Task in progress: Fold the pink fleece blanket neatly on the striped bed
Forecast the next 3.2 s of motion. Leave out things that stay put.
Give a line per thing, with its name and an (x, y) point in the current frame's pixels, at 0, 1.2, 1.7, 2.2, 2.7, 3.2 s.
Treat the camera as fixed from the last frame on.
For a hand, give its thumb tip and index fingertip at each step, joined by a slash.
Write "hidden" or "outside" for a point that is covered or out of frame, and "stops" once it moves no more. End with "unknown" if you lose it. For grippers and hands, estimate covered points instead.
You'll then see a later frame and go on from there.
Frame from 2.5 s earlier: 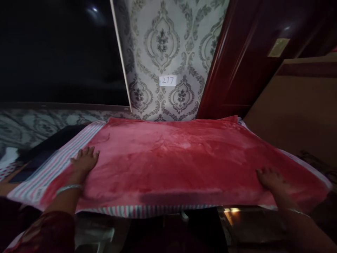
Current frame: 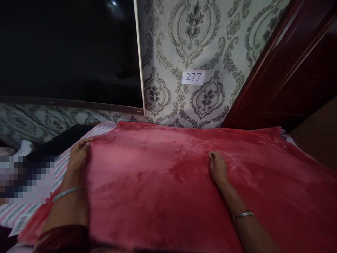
pink fleece blanket: (192, 179) (192, 182) (191, 181) (195, 184) (208, 201) (238, 216)
left hand: (90, 143)/(94, 140) (85, 144)/(87, 140) (88, 145)/(88, 142) (72, 144)/(77, 141) (34, 153)/(44, 146) outside
right hand: (209, 154)/(207, 157) (209, 155)/(205, 155) (200, 164)/(201, 163) (213, 165)/(209, 166) (237, 174)/(232, 174) (306, 165)/(290, 157)

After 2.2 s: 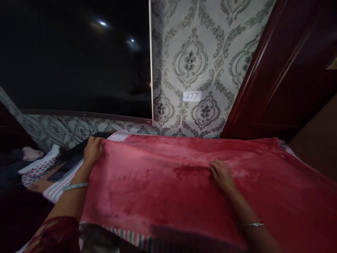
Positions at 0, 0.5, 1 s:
pink fleece blanket: (195, 184) (206, 199) (225, 210)
left hand: (103, 143)/(105, 142) (87, 145)/(90, 142) (63, 126)/(66, 121)
right hand: (209, 166)/(207, 168) (226, 171)/(224, 172) (267, 159)/(261, 155)

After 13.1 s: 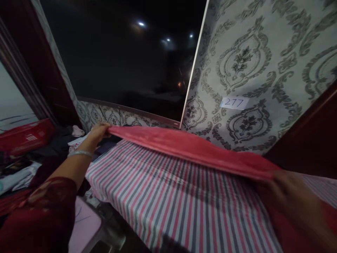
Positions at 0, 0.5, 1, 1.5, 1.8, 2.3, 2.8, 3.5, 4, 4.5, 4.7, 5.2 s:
pink fleece blanket: (211, 156) (217, 180) (211, 186) (179, 167) (183, 166) (185, 165) (188, 166) (193, 167) (215, 164) (208, 176) (213, 187) (186, 176)
left hand: (113, 123)/(109, 123) (100, 148)/(99, 148) (113, 152)/(109, 152) (215, 203)/(221, 198) (210, 198)/(218, 199) (217, 195)/(217, 194) (217, 196)/(219, 195) (216, 196)/(218, 196) (206, 178)/(204, 177) (218, 195)/(216, 181) (255, 220)/(244, 197) (238, 216)/(228, 205)
right hand: (268, 180)/(261, 176) (245, 212)/(239, 205) (237, 222)/(231, 214) (246, 215)/(232, 203) outside/(329, 226) outside outside outside outside outside (318, 177)/(302, 172) (320, 242)/(301, 221)

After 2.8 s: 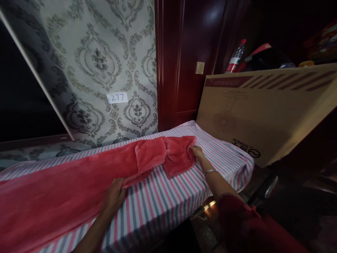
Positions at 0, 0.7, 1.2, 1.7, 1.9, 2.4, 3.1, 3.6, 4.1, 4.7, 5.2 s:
pink fleece blanket: (90, 183) (95, 180) (105, 165) (98, 181) (87, 192) (81, 197) (82, 194) (86, 192) (86, 193) (82, 194) (77, 195)
left hand: (125, 186)/(129, 183) (125, 187)/(129, 184) (112, 180)/(114, 179) (124, 185)/(122, 175) (136, 184)/(133, 173) (128, 191)/(126, 188) (156, 199)/(158, 184) (162, 181)/(166, 181) (171, 188)/(176, 189) (111, 190)/(113, 179) (111, 182)/(110, 174)
right hand: (188, 147)/(189, 147) (189, 135)/(189, 138) (203, 97)/(202, 99) (171, 106)/(174, 109) (143, 138)/(141, 139) (172, 165)/(166, 161) (188, 187)/(186, 182) (190, 196)/(183, 194) (185, 189)/(181, 189) (198, 176)/(198, 173) (207, 180)/(207, 176)

